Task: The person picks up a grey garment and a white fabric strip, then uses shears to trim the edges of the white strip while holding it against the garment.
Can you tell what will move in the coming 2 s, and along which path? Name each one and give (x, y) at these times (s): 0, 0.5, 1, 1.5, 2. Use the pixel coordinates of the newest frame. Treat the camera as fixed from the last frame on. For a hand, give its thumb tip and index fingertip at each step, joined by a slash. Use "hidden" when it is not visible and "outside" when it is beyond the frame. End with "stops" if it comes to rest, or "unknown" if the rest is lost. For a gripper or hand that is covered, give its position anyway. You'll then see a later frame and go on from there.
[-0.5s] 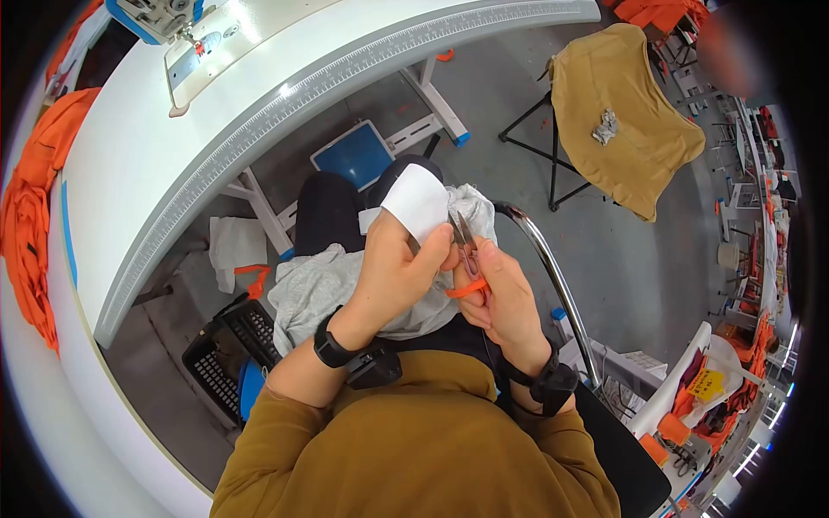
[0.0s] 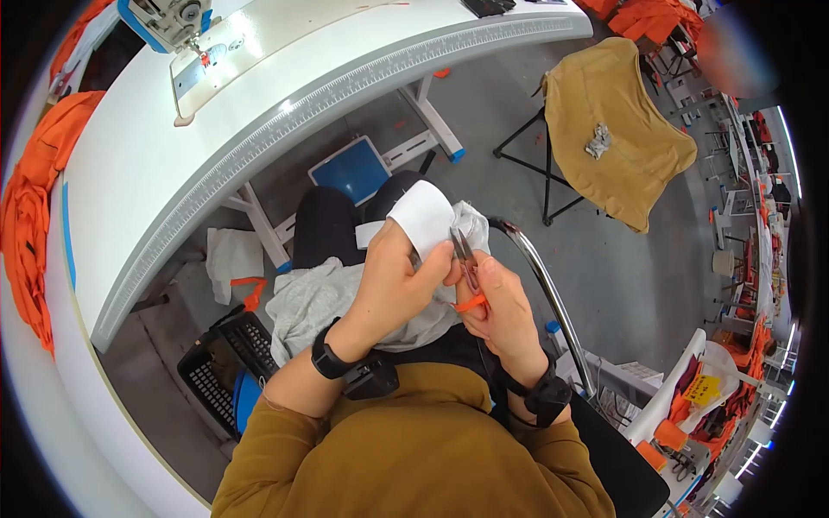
orange-handled thread shears: (469, 271) (472, 270) (491, 254) (490, 239) (481, 250)
right hand: (491, 255)/(453, 284) (494, 252)/(454, 282) (459, 253)/(470, 241) (461, 247)/(473, 244) (467, 252)/(473, 247)

